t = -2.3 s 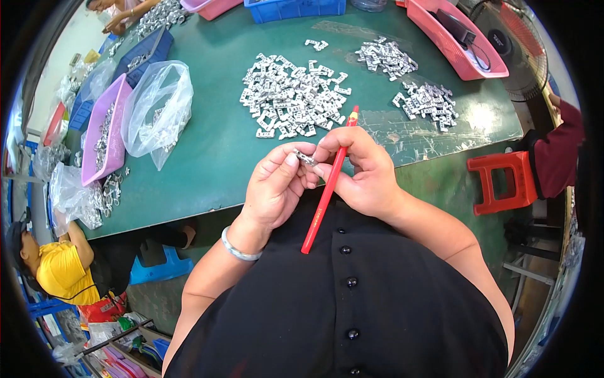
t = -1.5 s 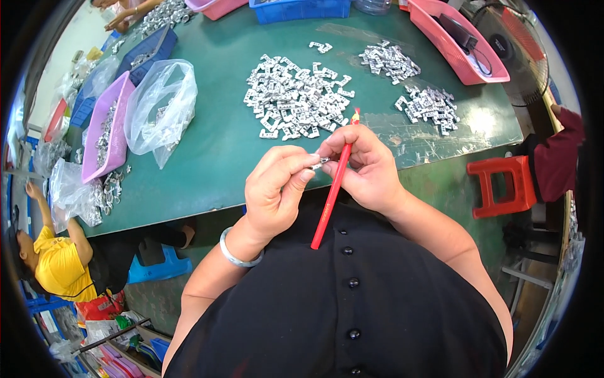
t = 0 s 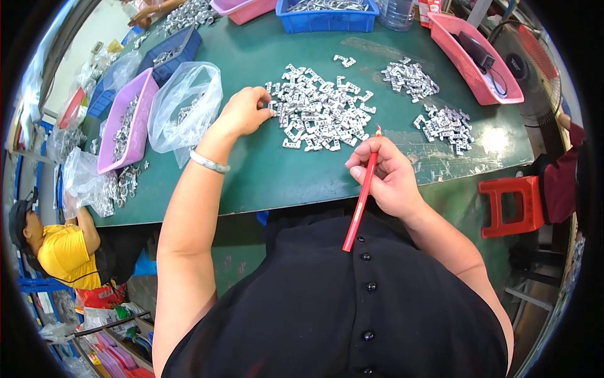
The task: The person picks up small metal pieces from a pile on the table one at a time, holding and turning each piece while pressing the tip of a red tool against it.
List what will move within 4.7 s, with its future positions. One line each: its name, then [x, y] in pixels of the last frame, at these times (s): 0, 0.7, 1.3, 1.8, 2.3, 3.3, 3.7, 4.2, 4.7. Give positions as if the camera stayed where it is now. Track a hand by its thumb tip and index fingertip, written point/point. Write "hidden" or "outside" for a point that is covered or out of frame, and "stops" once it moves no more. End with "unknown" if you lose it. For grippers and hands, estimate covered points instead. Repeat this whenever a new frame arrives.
red pencil-like tool: [364, 191] [354, 188] [362, 188] [364, 191] [361, 193] [352, 195] [358, 191] stops
small silver metal bracket: [272, 107] [307, 144] [332, 161] [334, 165] stops
left hand: [268, 110]/[267, 98] [311, 148]/[310, 136] [315, 163]/[325, 153] [314, 164]/[326, 157] [314, 162]/[322, 158] [328, 170]/[334, 153] [313, 163]/[338, 155] stops
right hand: [355, 170]/[359, 154] [345, 164]/[349, 147] [350, 164]/[355, 145] [351, 167]/[355, 147] [351, 169]/[355, 148] [344, 175]/[349, 154] [351, 170]/[355, 149] stops

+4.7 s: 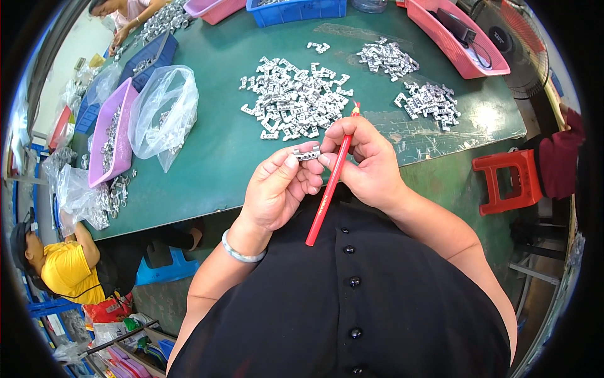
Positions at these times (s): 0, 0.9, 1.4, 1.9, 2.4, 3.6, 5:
red pencil-like tool: [334, 176] [330, 179] [342, 175] [371, 113] [384, 62] [345, 160] [354, 172]
small silver metal bracket: [307, 154] [306, 159] [325, 159] [365, 86] hidden hidden hidden
left hand: [290, 155]/[311, 142] [293, 157]/[309, 144] [317, 170]/[321, 156] [292, 150]/[296, 141] [287, 148]/[294, 140] [300, 142]/[312, 141] [293, 149]/[306, 145]
right hand: [327, 158]/[329, 135] [322, 168]/[325, 146] [331, 161]/[333, 138] [374, 92]/[376, 79] [389, 55]/[389, 46] [333, 147]/[332, 140] [329, 151]/[333, 130]

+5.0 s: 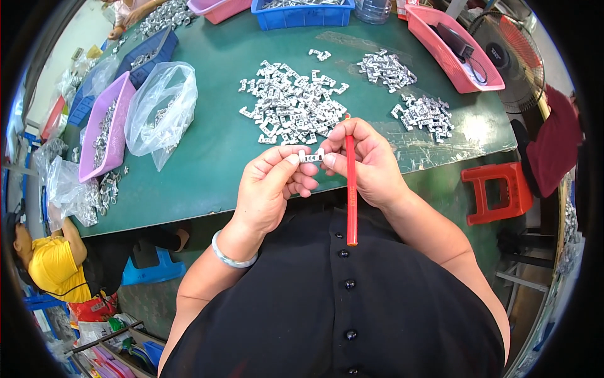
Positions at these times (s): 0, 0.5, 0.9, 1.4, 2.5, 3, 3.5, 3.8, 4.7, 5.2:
red pencil-like tool: [352, 180] [356, 180] [351, 182] [338, 185] [338, 183] [339, 183] [338, 187] [338, 187] [340, 187] [352, 183]
small silver metal bracket: [311, 157] [311, 157] [312, 158] [313, 158] [313, 159] [309, 161] [308, 164] [310, 163] [310, 162] [232, 108]
left hand: [292, 154]/[305, 151] [294, 154]/[304, 149] [297, 158]/[300, 148] [305, 163]/[308, 152] [312, 170]/[313, 147] [297, 163]/[315, 150] [298, 162]/[317, 149] [298, 162]/[317, 153] [296, 160]/[310, 173] [223, 117]/[240, 116]
right hand: [328, 158]/[333, 138] [329, 155]/[333, 139] [329, 159]/[333, 141] [326, 164]/[332, 149] [327, 162]/[331, 147] [328, 163]/[333, 145] [323, 174]/[326, 156] [324, 172]/[329, 150] [327, 162]/[328, 144] [337, 161]/[340, 145]

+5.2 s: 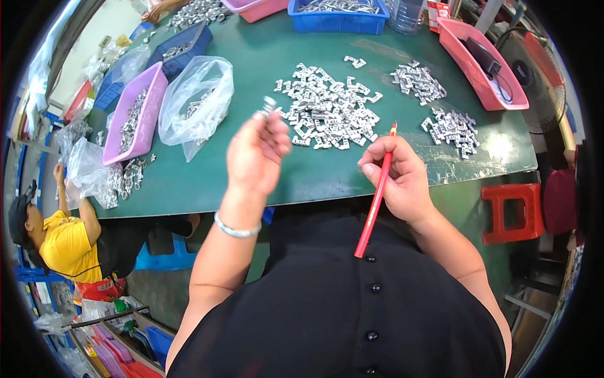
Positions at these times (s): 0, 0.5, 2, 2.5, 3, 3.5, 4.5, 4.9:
left hand: [257, 115]/[274, 116] [270, 105]/[274, 100] [325, 152]/[339, 146] [327, 156]/[333, 149] [330, 163]/[334, 155] [346, 172]/[340, 152] [329, 156]/[344, 156] [328, 158]/[345, 159]

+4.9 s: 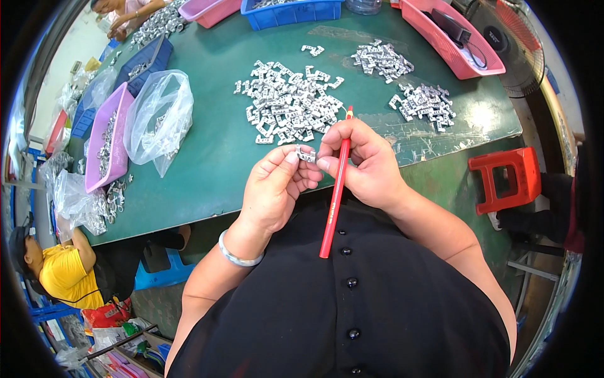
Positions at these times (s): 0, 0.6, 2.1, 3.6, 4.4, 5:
red pencil-like tool: [339, 183] [339, 183] [345, 178] [345, 180] [336, 183] [355, 177]
left hand: [291, 152]/[309, 150] [293, 154]/[310, 151] [295, 157]/[309, 159] [298, 155]/[308, 165] [304, 164]/[311, 166] [302, 162]/[309, 164]
right hand: [324, 161]/[328, 144] [323, 160]/[327, 144] [328, 155]/[329, 136] [327, 155]/[328, 140] [321, 160]/[324, 142] [332, 150]/[330, 138]

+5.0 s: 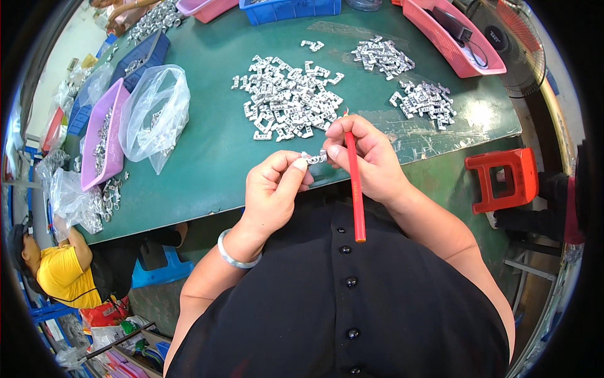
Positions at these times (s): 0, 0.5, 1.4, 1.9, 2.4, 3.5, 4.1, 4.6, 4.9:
left hand: [301, 161]/[309, 163] [299, 161]/[309, 163] [301, 159]/[311, 164] [301, 160]/[311, 162] [300, 157]/[311, 165] [300, 158]/[310, 165] [313, 171]/[321, 174] [320, 178]/[325, 179] [319, 175]/[325, 175]
right hand: [332, 149]/[331, 137] [330, 158]/[331, 140] [329, 152]/[332, 134] [329, 152]/[331, 135] [329, 156]/[330, 139] [329, 159]/[330, 143] [333, 151]/[334, 135] [332, 153]/[331, 136] [339, 141]/[339, 126]

